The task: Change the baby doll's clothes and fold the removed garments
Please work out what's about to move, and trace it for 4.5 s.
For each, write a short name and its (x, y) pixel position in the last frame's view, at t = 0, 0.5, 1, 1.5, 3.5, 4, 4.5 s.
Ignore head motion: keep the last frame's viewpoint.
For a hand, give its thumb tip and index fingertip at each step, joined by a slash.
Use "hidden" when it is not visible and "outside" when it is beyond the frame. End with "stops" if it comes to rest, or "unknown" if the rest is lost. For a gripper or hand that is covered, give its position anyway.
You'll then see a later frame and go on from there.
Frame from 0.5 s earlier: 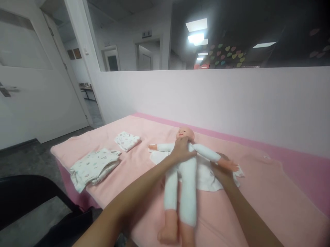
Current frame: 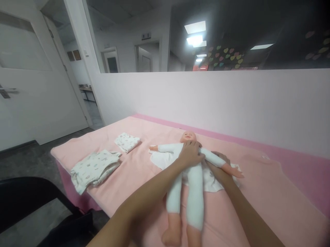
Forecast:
baby doll with white cloth body: (188, 161) (185, 161) (184, 161) (187, 162) outside outside outside
white baby shirt with pink print: (207, 176) (206, 175) (203, 173) (204, 170) (204, 170) (204, 170) (202, 172)
left hand: (202, 154)/(202, 148) (198, 153)/(200, 147) (182, 158)/(187, 150) (169, 153)/(167, 146) (324, 204)/(295, 186) (304, 207)/(291, 193) (186, 183)/(184, 173)
right hand: (206, 154)/(207, 151) (215, 156)/(215, 152) (226, 161)/(224, 155) (212, 165)/(213, 163) unknown

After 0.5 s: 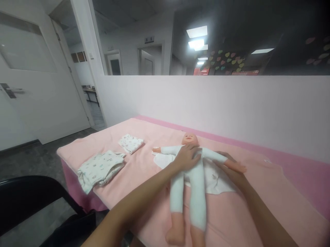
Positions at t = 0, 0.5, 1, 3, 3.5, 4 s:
baby doll with white cloth body: (189, 163) (189, 162) (191, 164) outside outside outside
left hand: (201, 155)/(203, 150) (186, 160)/(191, 153) (173, 154)/(170, 148) (325, 207)/(297, 190) (306, 211)/(293, 196) (190, 185)/(188, 174)
right hand: (218, 159)/(218, 155) (229, 164)/(227, 158) (215, 168)/(216, 166) unknown

